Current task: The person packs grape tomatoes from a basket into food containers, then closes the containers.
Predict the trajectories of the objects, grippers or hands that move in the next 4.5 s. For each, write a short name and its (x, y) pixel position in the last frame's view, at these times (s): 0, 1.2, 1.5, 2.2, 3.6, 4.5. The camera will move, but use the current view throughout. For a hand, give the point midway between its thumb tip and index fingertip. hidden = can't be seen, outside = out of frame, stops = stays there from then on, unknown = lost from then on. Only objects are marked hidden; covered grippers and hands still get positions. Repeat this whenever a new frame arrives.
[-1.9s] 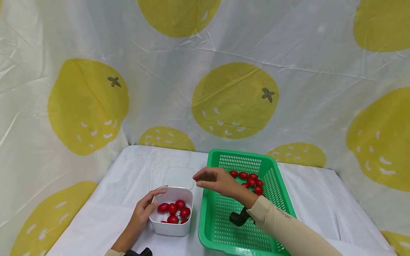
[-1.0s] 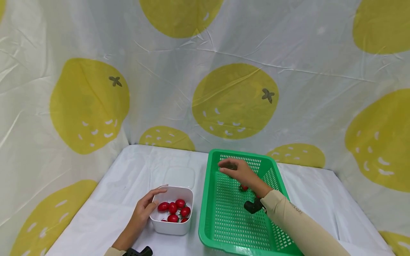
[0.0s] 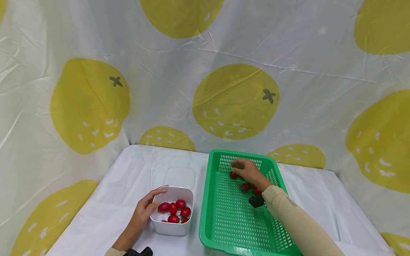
red grape tomato: (233, 174) (227, 179) (226, 179) (227, 179) (222, 167) (196, 176)
right hand: (236, 168) (231, 179) (231, 180) (232, 180) (225, 169) (199, 178)

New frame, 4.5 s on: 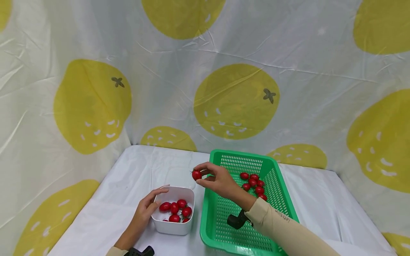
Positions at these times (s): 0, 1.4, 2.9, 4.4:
red grape tomato: (197, 175) (179, 194) (161, 216) (161, 216)
right hand: (200, 177) (181, 195) (181, 197) (214, 183)

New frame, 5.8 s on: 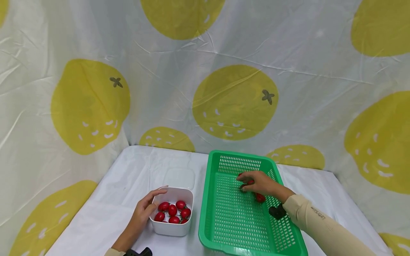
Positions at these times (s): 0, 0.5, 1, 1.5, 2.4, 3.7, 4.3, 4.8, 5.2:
red grape tomato with stem: (243, 188) (243, 188) (243, 190) (243, 191) (237, 189) (220, 184) (210, 182) (195, 188) (188, 192)
right hand: (245, 185) (247, 188) (247, 191) (247, 193) (242, 191) (225, 184) (214, 183) (198, 188) (191, 193)

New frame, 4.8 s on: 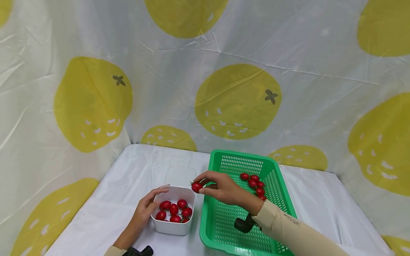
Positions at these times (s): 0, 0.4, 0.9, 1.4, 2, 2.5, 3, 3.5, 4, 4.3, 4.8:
red grape tomato with stem: (197, 187) (189, 191) (187, 194) (187, 194) (187, 212) stops
right hand: (200, 187) (192, 192) (191, 193) (191, 193) (193, 193) (193, 191) (206, 183) (234, 175) (263, 170) (275, 170) (286, 174)

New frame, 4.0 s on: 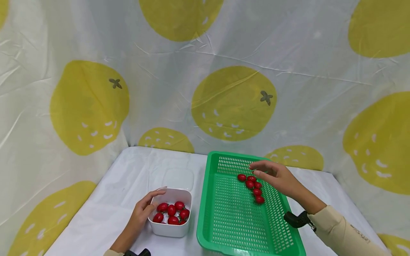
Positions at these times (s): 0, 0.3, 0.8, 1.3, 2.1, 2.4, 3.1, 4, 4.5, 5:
left hand: (165, 197) (164, 198) (164, 198) (164, 197) (164, 197) (164, 197) (159, 192) (185, 163) (218, 149) (240, 148)
right hand: (258, 170) (270, 171) (282, 174) (282, 176) stops

